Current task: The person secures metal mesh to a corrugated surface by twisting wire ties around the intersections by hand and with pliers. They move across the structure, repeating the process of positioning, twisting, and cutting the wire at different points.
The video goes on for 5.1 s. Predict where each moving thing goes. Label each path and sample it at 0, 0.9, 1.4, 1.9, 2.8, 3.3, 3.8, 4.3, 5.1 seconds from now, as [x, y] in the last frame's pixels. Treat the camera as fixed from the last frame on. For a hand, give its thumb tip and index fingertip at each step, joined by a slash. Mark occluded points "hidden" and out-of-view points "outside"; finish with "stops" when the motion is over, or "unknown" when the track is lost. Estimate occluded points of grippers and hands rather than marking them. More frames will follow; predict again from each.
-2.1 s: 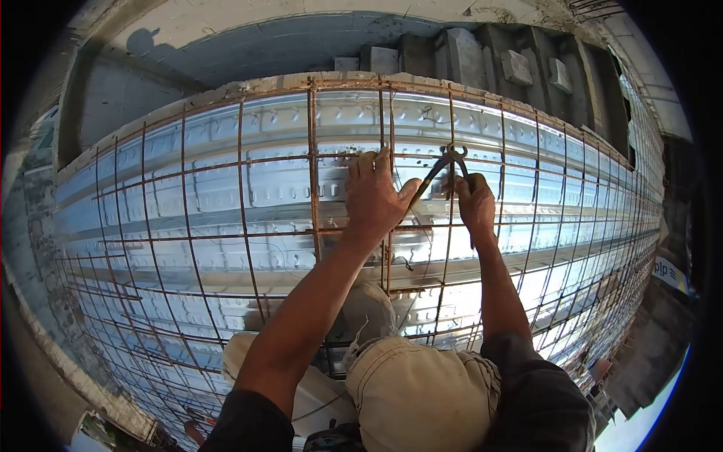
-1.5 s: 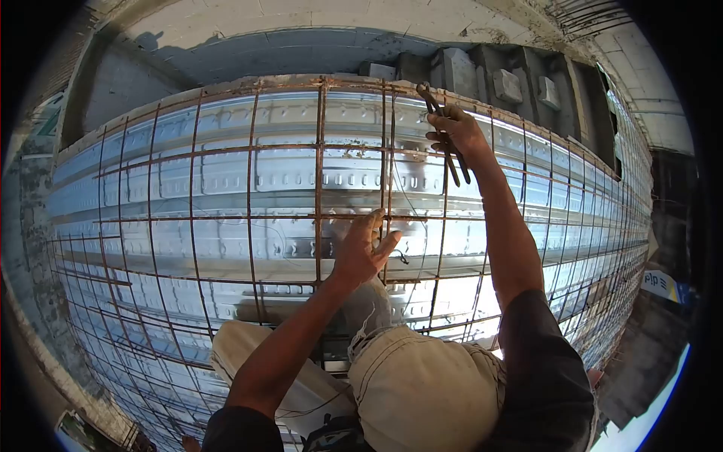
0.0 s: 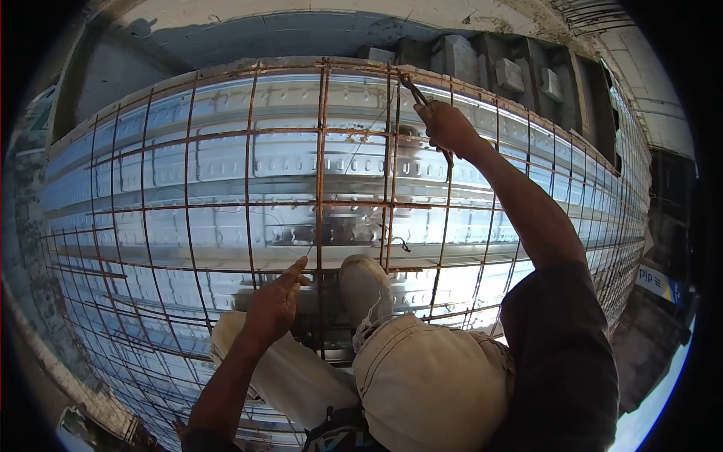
metal tying pliers: [423, 102] [432, 82] [427, 85] [433, 84] [432, 78] [433, 85] [432, 85] [433, 79] [432, 90]
length of thin tie wire: [345, 175] [271, 171] [298, 139] [362, 117] [450, 115] [480, 132] [525, 125] [507, 147] [481, 156]
left hand: [297, 288]/[303, 259] [254, 274]/[255, 258] [250, 243]/[254, 228] [314, 190]/[315, 172] [422, 161]/[421, 151] [464, 171]/[461, 165] [510, 176]/[501, 151] [559, 198]/[552, 163] [465, 216]/[458, 209]
right hand: [416, 108]/[429, 124] [443, 74]/[462, 102] [447, 113]/[455, 104] [448, 74]/[466, 107] [458, 88]/[470, 68] [456, 80]/[470, 114] [452, 115]/[456, 120] [458, 96]/[471, 86] [455, 121]/[471, 123]

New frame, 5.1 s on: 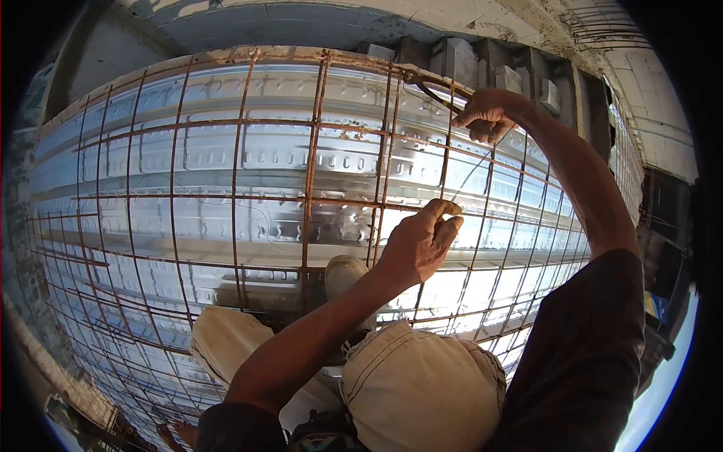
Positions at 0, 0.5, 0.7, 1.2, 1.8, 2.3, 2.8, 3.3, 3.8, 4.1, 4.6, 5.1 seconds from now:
metal tying pliers: [434, 92] [437, 79] [434, 75] [434, 87] [430, 92] [434, 83] [430, 105] [435, 172] [379, 233] [353, 237] [219, 180] [212, 220]
length of thin tie wire: [480, 164] [497, 164] [506, 157] [529, 161] [529, 169] [481, 168] [436, 185] [481, 241] [414, 238] [451, 180] [445, 172] [426, 166]
left hand: [459, 224]/[453, 216] [456, 227]/[454, 226] [474, 221]/[470, 223] [506, 210]/[495, 209] [510, 204]/[510, 208] [510, 249]/[506, 257] [453, 217]/[410, 173] [473, 278]/[460, 244] [379, 241]/[387, 237] [356, 253]/[357, 239] [210, 187]/[215, 179] [217, 231]/[222, 232]
right hand: [455, 125]/[471, 128] [463, 93]/[477, 75] [458, 81]/[481, 81] [464, 83]/[469, 117] [442, 115]/[455, 129] [449, 89]/[473, 111] [453, 107]/[457, 139] [460, 188]/[466, 202] [413, 263]/[411, 256] [460, 199]/[452, 191] [448, 185]/[446, 177] [426, 177]/[416, 165]

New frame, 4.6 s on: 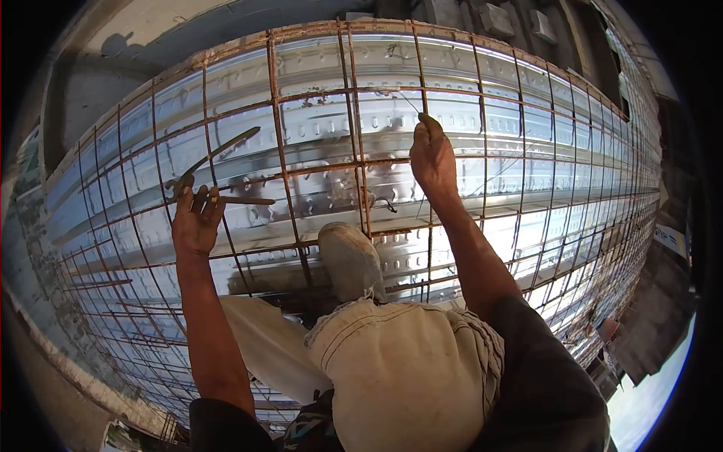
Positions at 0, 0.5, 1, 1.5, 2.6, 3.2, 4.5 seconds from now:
metal tying pliers: [203, 179] [208, 215] stops
length of thin tie wire: [418, 113] [395, 112] [385, 110] [401, 119] [377, 157] [397, 165] [403, 136]
left hand: [188, 188]/[194, 179] [208, 225]/[215, 225] [214, 238]/[220, 246] [277, 146]/[281, 151] [339, 79]/[332, 68] [348, 76]/[340, 73] [366, 92]/[361, 78]
right hand: [422, 125]/[423, 119] [396, 123]/[386, 114] [385, 125]/[384, 111] [401, 128]/[401, 113] [371, 113]/[361, 109] [368, 105]/[362, 106] [377, 80]/[381, 78]

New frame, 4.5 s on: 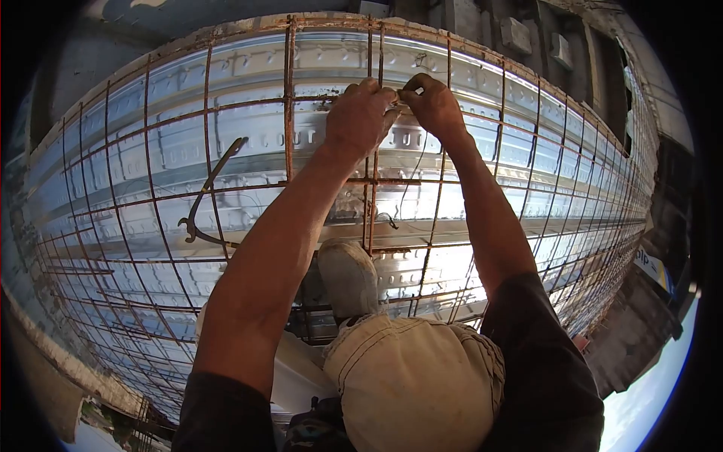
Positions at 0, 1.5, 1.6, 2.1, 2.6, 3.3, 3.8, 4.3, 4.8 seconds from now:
metal tying pliers: [200, 217] [200, 217] [200, 217] [186, 272] [236, 260] [421, 99] [408, 97] [411, 103] [411, 132]
length of thin tie wire: [419, 156] [456, 85] [458, 75] [461, 77] [461, 77] [461, 77] [461, 77] [473, 69] [501, 240]
left hand: [394, 108]/[390, 91] [211, 236]/[181, 232] [195, 244]/[180, 249] [191, 277]/[195, 271] [234, 293]/[224, 261] [232, 227]/[209, 217] [232, 227]/[214, 220] stops
right hand: [404, 94]/[407, 90] [549, 125]/[543, 85] [544, 113]/[540, 68] [257, 248]/[225, 194] [280, 296]/[256, 256] [467, 123]/[447, 113] [451, 107]/[440, 103] [449, 111]/[436, 97] [428, 178]/[441, 159]

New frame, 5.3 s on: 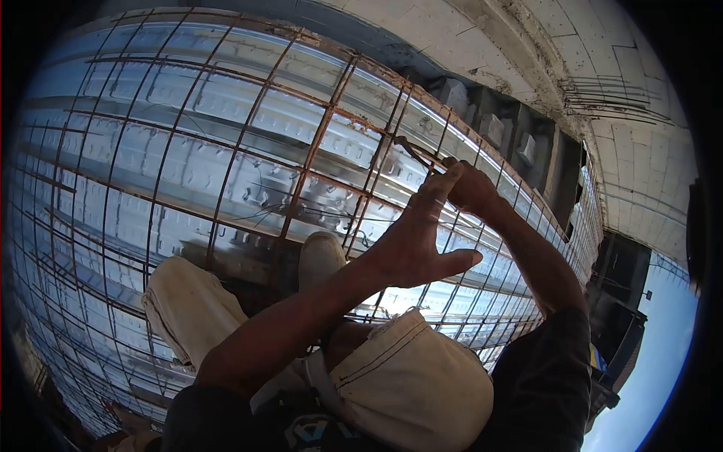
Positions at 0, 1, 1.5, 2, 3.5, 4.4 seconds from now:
length of thin tie wire: [456, 223] [418, 196] [392, 186] [393, 200] [411, 182] [417, 268]
left hand: [476, 257]/[458, 169] [435, 140]/[428, 175] [392, 193]/[393, 205] [393, 211]/[391, 218] [428, 203]/[433, 219] [417, 267]/[417, 275]
right hand: [439, 184]/[445, 170] [439, 182]/[452, 162] [437, 163]/[443, 191] [434, 188]/[443, 186] [445, 177]/[455, 155] [441, 161]/[437, 193]

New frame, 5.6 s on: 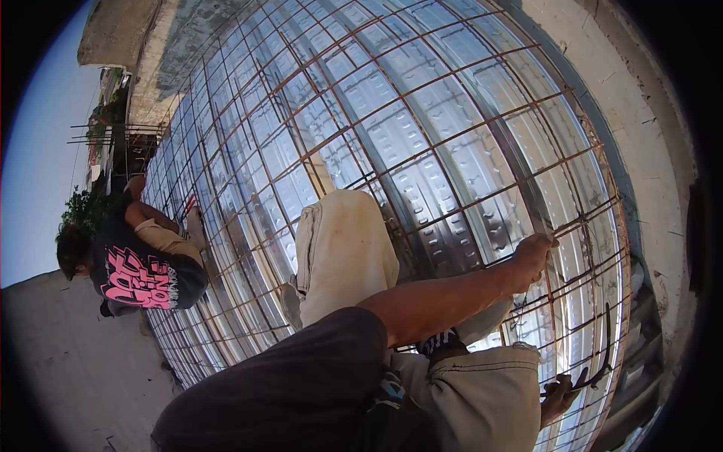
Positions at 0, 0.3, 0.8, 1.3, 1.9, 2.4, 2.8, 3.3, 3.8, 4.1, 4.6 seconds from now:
metal tying pliers: [587, 379] [597, 365] [504, 343] [493, 351] [493, 351] [493, 351] hidden hidden hidden hidden hidden
length of thin tie wire: [561, 302] [567, 278] [546, 313] [536, 320] [477, 258] [397, 205] [371, 214] [291, 195] [257, 252] [327, 226] [359, 272]
left hand: [549, 242]/[554, 248] [558, 281]/[558, 292] [528, 312]/[530, 321] [519, 324]/[521, 330] [467, 257]/[466, 252] [383, 194]/[391, 188] [345, 219]/[365, 212] [274, 178]/[291, 189] [250, 234]/[270, 240] [313, 219]/[334, 220] [353, 273]/[355, 266]
right hand: [572, 375]/[581, 366] [597, 367]/[606, 358] [492, 356]/[500, 352] [598, 292]/[578, 285] [576, 290]/[568, 285] [595, 304]/[591, 296] [385, 228]/[397, 222] [294, 214]/[305, 194] [279, 285]/[311, 283] [323, 242]/[346, 234] [371, 290]/[367, 278]

